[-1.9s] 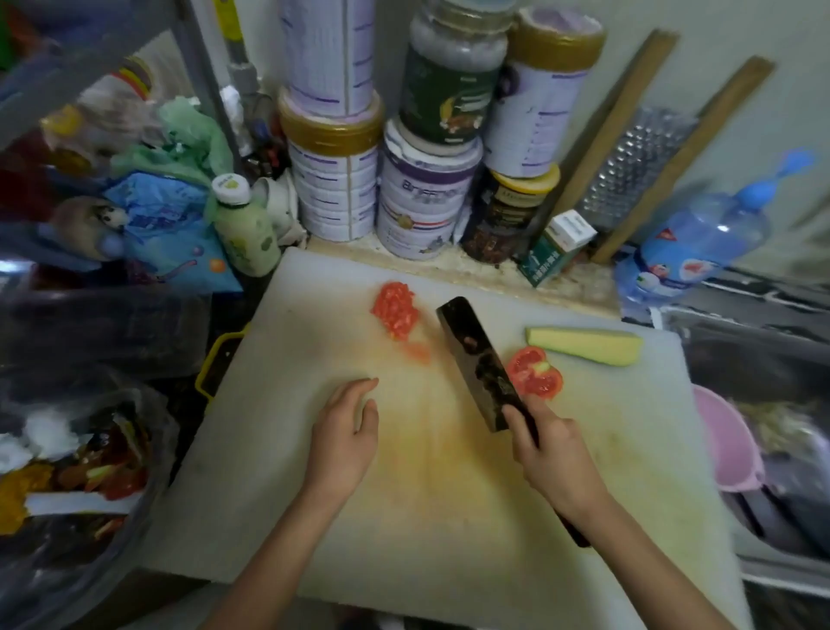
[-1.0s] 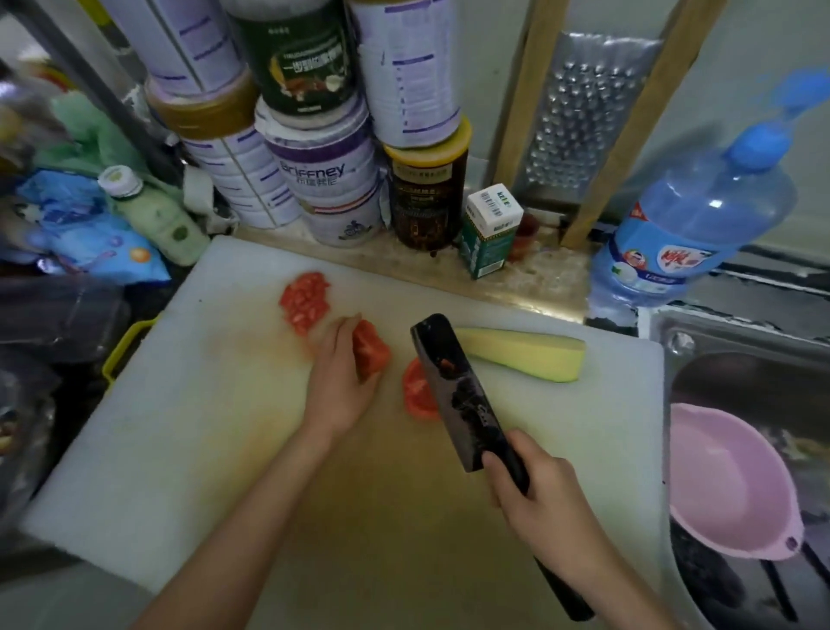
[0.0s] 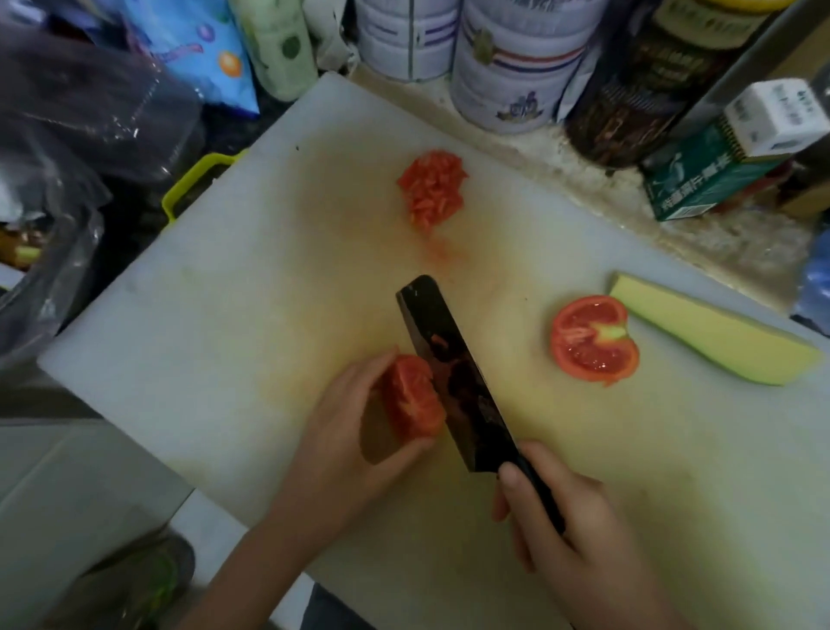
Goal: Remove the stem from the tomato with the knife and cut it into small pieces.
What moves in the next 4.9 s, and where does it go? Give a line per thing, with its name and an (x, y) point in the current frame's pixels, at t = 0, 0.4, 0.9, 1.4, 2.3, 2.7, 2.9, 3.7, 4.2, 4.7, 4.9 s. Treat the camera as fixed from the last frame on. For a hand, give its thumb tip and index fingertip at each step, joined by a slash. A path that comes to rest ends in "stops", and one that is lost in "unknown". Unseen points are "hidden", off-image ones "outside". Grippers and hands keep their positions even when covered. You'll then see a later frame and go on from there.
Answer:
black kitchen knife: (467, 399) (451, 389) (420, 391) (421, 405) (429, 351) (420, 382) (420, 393) (412, 356) (413, 375) (391, 345) (407, 383)
tomato wedge: (411, 397) (385, 373) (378, 375) (380, 374) (378, 375) (376, 375) stops
left hand: (443, 444)/(404, 350) (409, 418)/(385, 330) (401, 413)/(381, 326) (402, 409)/(384, 330) (400, 417)/(383, 330) (395, 416)/(380, 331) (394, 416)/(379, 331) stops
right hand: (507, 475)/(495, 490) (482, 486)/(465, 457) (446, 481)/(439, 457) (436, 463)/(452, 496) (441, 425)/(459, 447) (428, 466)/(435, 474) (434, 453)/(448, 466) (420, 425)/(431, 434) (422, 460)/(434, 468) (396, 421)/(407, 427) (422, 434)/(429, 467)

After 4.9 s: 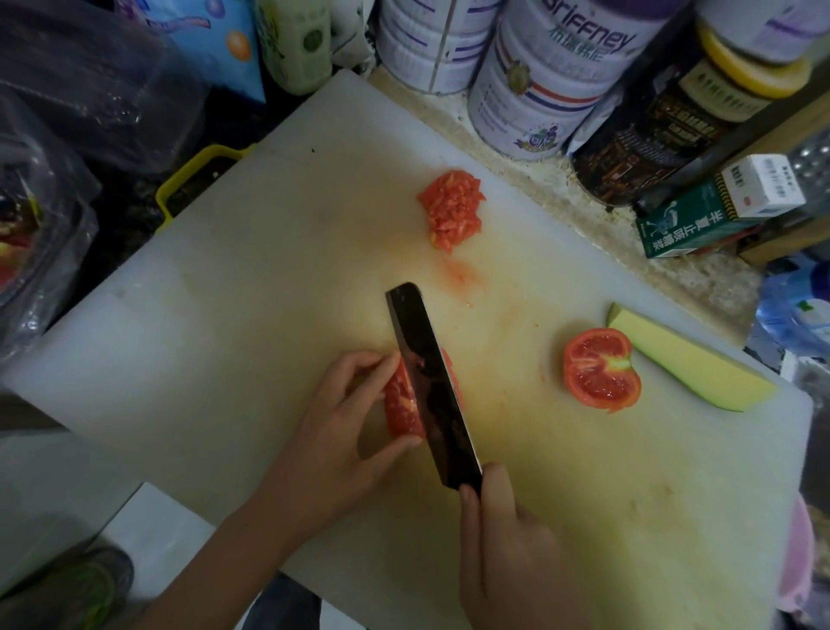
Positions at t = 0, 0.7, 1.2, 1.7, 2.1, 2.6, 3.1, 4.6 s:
black kitchen knife: (442, 412) (421, 366) (434, 406) (445, 414) (451, 438) (440, 376) (462, 404) (430, 417)
left hand: (422, 445)/(405, 350) (423, 438)/(400, 351) (419, 439)/(398, 352) (413, 430)/(396, 348) (408, 401)/(402, 319) (417, 403)/(406, 337) (408, 403)/(397, 328) (393, 405)/(384, 348)
right hand: (467, 466)/(463, 495) (426, 427)/(435, 417) (442, 464)/(453, 469) (457, 479)/(466, 493) (457, 503)/(470, 509) (451, 431)/(458, 449) (479, 475)/(484, 493) (432, 484)/(439, 486)

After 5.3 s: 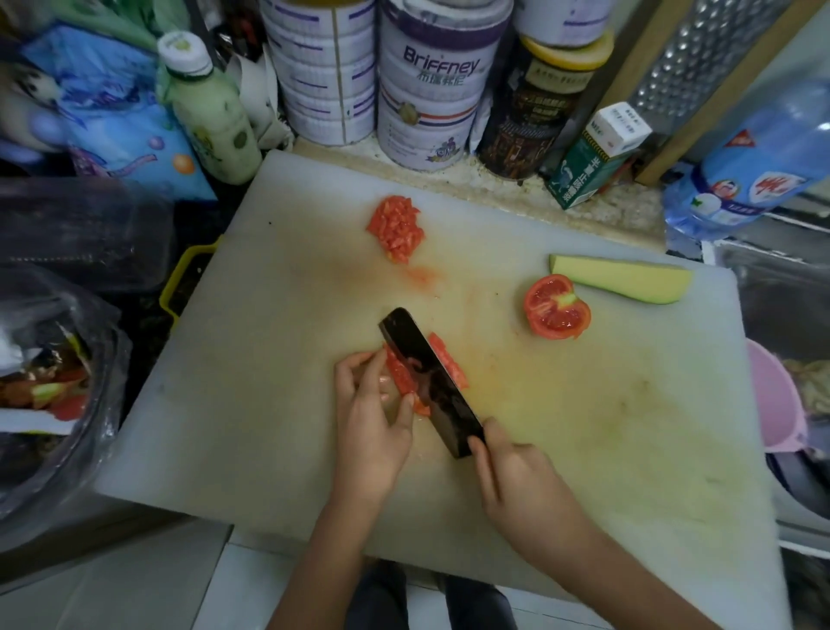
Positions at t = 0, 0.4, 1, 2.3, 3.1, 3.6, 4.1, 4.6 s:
black kitchen knife: (442, 400) (471, 360) (504, 362) (480, 351) (462, 349) (466, 372) (448, 371) (466, 375)
tomato wedge: (407, 381) (417, 370) (427, 365) (430, 368) (433, 374) stops
left hand: (407, 397)/(388, 343) (406, 398)/(403, 342) (443, 369)/(386, 339) (419, 401)/(413, 353) (431, 388)/(421, 364) stops
right hand: (463, 437)/(467, 436) (491, 401)/(499, 422) (529, 400)/(539, 413) (515, 392)/(511, 399) (492, 391)/(501, 396) (504, 413)/(503, 422) (481, 426)/(494, 422) (491, 420)/(495, 422)

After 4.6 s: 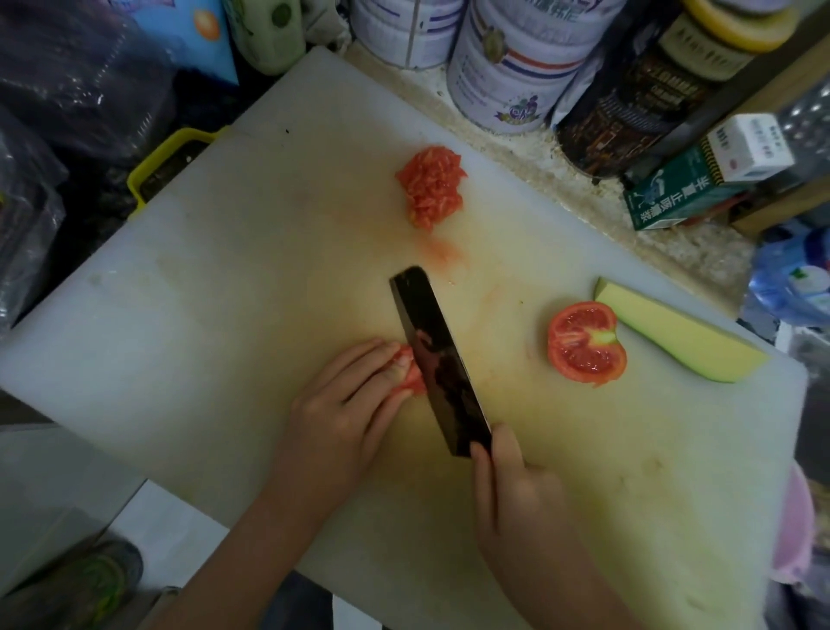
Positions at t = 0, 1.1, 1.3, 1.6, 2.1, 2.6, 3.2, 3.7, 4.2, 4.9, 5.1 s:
black kitchen knife: (450, 386) (433, 379) (415, 356) (431, 384) (451, 317) (429, 373) (402, 332) (430, 328) (419, 380) (412, 379) (400, 342)
tomato wedge: (411, 372) (403, 375) (403, 368) (401, 367) (402, 364) (392, 368) (392, 365) (390, 368) (387, 373) stops
left hand: (401, 388)/(401, 355) (400, 385)/(396, 366) (401, 385)/(396, 370) (402, 384)/(397, 367) (400, 384)/(396, 367) (392, 392)/(389, 373) (392, 391)/(390, 374) (389, 389)/(387, 370) (388, 389)/(378, 367) stops
right hand: (461, 450)/(466, 453) (456, 431)/(463, 445) (437, 439)/(452, 432) (439, 450)/(455, 457) (470, 379)/(477, 394) (448, 432)/(460, 441) (418, 394)/(427, 393) (449, 390)/(454, 405) (441, 442)/(451, 446) (425, 430)/(438, 437) (421, 398)/(429, 406)

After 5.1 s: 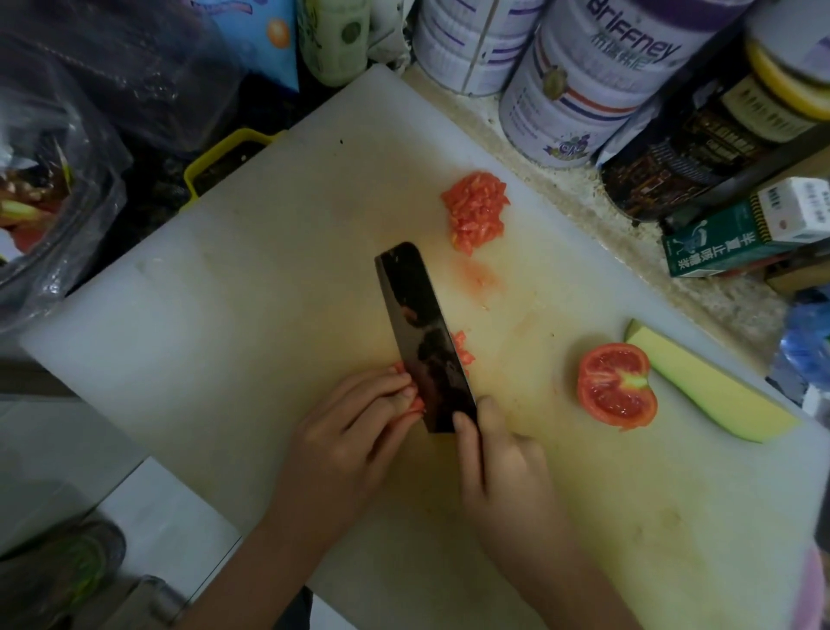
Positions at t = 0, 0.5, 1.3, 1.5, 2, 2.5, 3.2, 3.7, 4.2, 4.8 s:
black kitchen knife: (434, 362) (449, 400) (448, 402) (437, 400) (412, 357) (450, 364) (420, 402) (400, 371) (437, 351) (424, 409)
tomato wedge: (411, 392) (398, 399) (401, 393) (399, 396) (400, 398) (393, 398) (444, 362) (439, 365) (396, 385) (445, 363)
left hand: (410, 410)/(404, 390) (403, 417)/(394, 385) (399, 418)/(390, 387) (401, 415)/(392, 389) (399, 416)/(395, 389) (397, 414)/(390, 386) (393, 420)/(386, 397) (391, 416)/(387, 401) (392, 415)/(386, 399) (382, 425)/(377, 410)
right hand: (451, 422)/(456, 431) (470, 481)/(477, 490) (469, 469)/(477, 478) (463, 455)/(467, 469) (426, 421)/(436, 409) (459, 436)/(474, 455) (441, 470)/(449, 465) (416, 433)/(432, 436) (463, 421)/(464, 424) (446, 473)/(454, 481)

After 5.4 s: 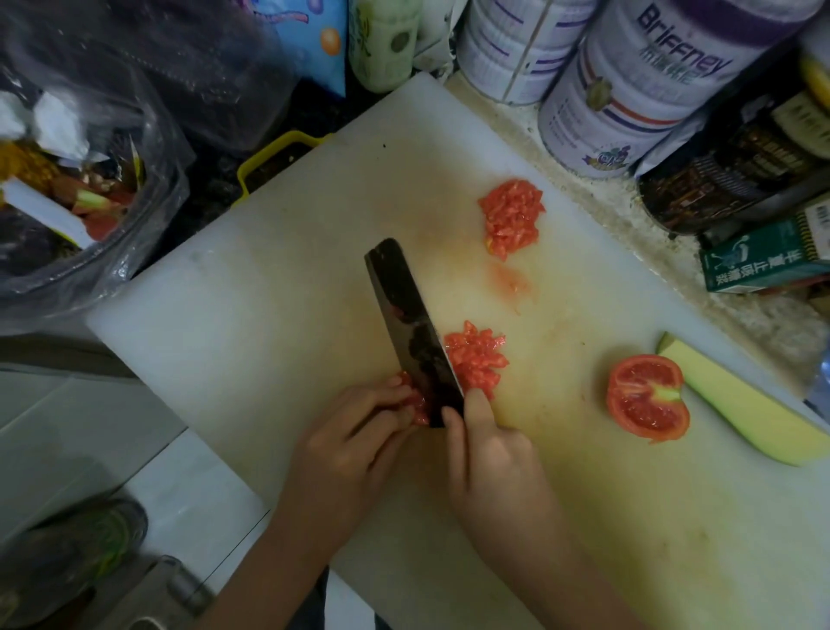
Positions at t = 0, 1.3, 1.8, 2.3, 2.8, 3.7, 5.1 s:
black kitchen knife: (423, 356) (423, 402) (442, 419) (446, 402) (433, 406) (443, 374) (417, 391)
left hand: (409, 418)/(406, 404) (402, 423)/(400, 410) (406, 421)/(402, 404) (394, 421)/(397, 398) (390, 418)/(391, 395) (384, 411)/(380, 382) (388, 424)/(388, 400)
right hand: (442, 417)/(451, 415) (458, 454)/(466, 459) (462, 483)/(473, 480) (467, 479)/(470, 473) (463, 469)/(475, 471) (461, 454)/(466, 436) (440, 458)/(446, 463)

